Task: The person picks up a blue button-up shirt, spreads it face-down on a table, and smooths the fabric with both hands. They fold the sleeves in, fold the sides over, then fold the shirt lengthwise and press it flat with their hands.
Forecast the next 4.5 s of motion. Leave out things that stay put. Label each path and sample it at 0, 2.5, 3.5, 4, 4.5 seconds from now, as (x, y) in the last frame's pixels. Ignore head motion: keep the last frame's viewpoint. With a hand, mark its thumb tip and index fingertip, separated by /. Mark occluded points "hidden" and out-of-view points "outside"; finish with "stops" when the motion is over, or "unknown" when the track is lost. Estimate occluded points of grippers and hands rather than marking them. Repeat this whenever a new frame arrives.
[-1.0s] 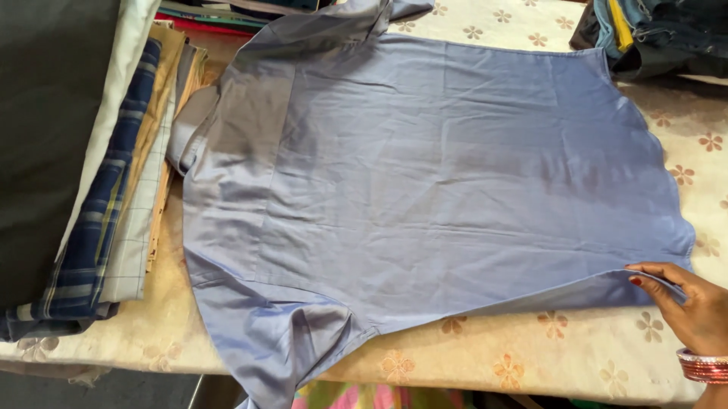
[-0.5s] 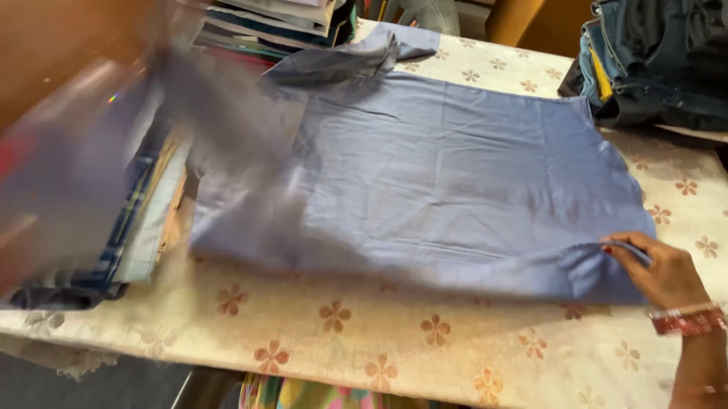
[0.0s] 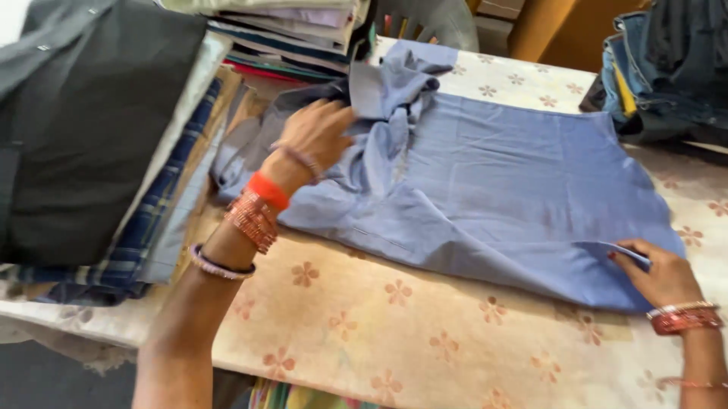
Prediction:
blue button-up shirt: (444, 193) (425, 172) (433, 177) (425, 190) (423, 182)
left hand: (356, 142)/(350, 124) (263, 196)/(239, 179) (256, 191)/(243, 183) (256, 226)/(240, 217) (337, 193)/(333, 164)

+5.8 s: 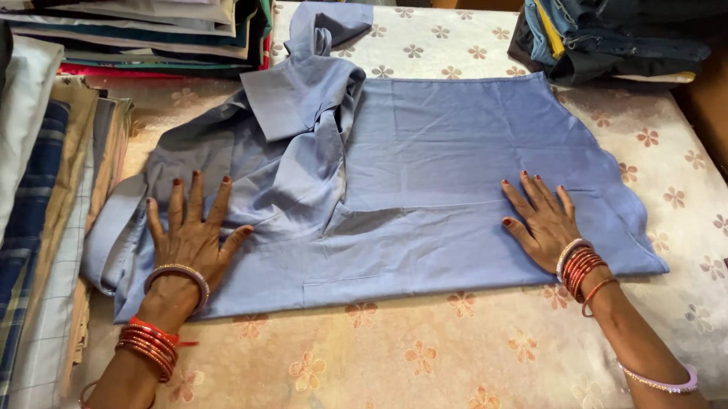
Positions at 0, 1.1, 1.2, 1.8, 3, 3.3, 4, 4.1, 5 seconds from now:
left hand: (252, 231)/(234, 179) (296, 253)/(284, 202) (336, 300)/(338, 242) (348, 342)/(367, 289) (348, 341)/(365, 288) (347, 339)/(363, 287) (250, 237)/(234, 189) (236, 226)/(209, 182) (240, 182)/(262, 176)
right hand: (504, 221)/(505, 183) (403, 325)/(374, 289) (404, 326)/(375, 291) (411, 318)/(389, 282) (413, 306)/(393, 270) (413, 304)/(393, 269) (577, 232)/(588, 196) (586, 231)/(602, 196) (351, 89)/(346, 63)

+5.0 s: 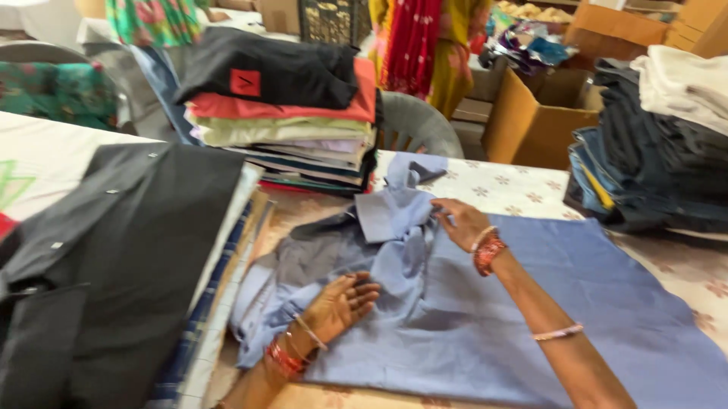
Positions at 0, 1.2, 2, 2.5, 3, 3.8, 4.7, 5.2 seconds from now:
left hand: (349, 280)/(364, 277) (344, 277)/(357, 270) (327, 277)/(336, 279) (328, 275)/(337, 272) (331, 275)/(338, 273) (330, 279)/(337, 272) (342, 283)/(330, 264) (348, 292)/(351, 287)

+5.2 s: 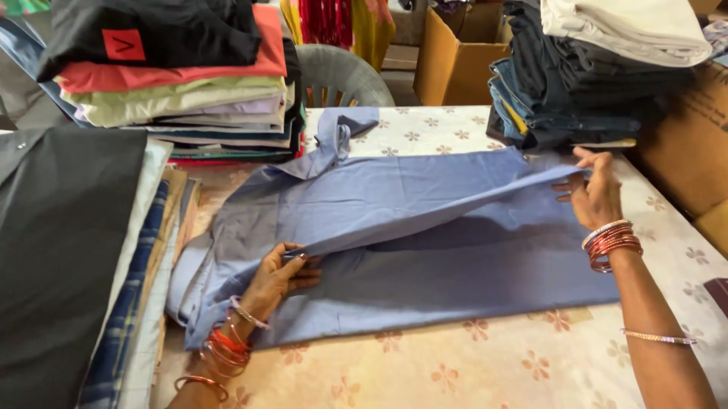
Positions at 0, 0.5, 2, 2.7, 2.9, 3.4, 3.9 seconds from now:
left hand: (301, 258)/(304, 253) (287, 300)/(297, 288) (233, 306)/(246, 302) (355, 297)/(353, 260) (373, 322)/(372, 279) (278, 293)/(270, 262) (270, 296)/(258, 264)
right hand: (577, 172)/(585, 162) (573, 245)/(580, 234) (610, 259)/(600, 258) (519, 273)/(514, 245) (489, 290)/(478, 258) (543, 256)/(534, 232) (548, 244)/(556, 228)

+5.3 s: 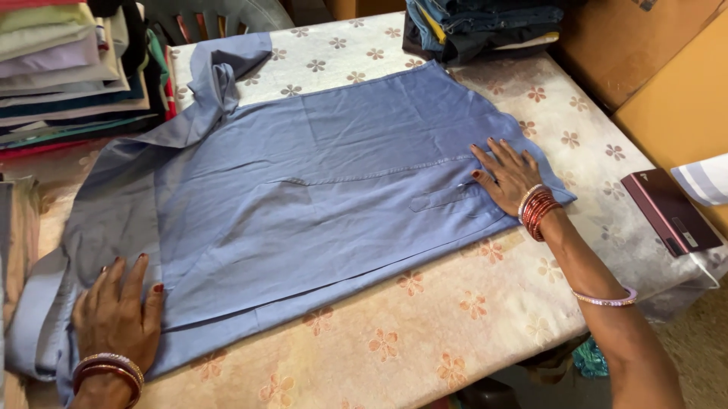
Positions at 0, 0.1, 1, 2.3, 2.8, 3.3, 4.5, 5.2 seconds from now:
blue button-up shirt: (301, 210) (302, 210) (323, 203) (343, 249) (340, 262) (351, 252) (358, 296) (352, 301)
left hand: (159, 288)/(144, 257) (167, 293)/(154, 261) (143, 340)/(149, 316) outside/(156, 401) (178, 298)/(153, 283) (193, 187)/(152, 164) (136, 266)/(128, 256) (166, 306)/(146, 286)
right hand: (472, 177)/(473, 147) (473, 178)/(474, 148) (480, 258)/(458, 195) (585, 283)/(543, 249) (475, 157)/(464, 137) (463, 136)/(457, 109) (550, 197)/(559, 191) (574, 225)/(567, 215)

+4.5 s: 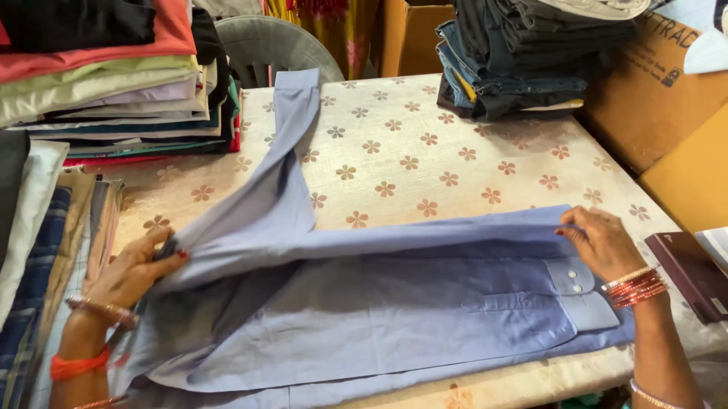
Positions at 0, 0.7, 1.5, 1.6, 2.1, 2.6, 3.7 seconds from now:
blue button-up shirt: (370, 301) (365, 307) (361, 303) (361, 304) (348, 306) (353, 296) (361, 318)
left hand: (184, 255)/(179, 247) (203, 293)/(188, 276) (217, 302)/(224, 289) (216, 301)/(223, 288) (216, 300)/(224, 287) (214, 299)/(221, 287) (176, 274)/(184, 255)
right hand: (560, 226)/(569, 221) (586, 256)/(579, 246) (325, 169)/(270, 157) (303, 164)/(260, 158) (316, 162)/(293, 146) (288, 157)/(273, 156) (354, 264)/(344, 248)

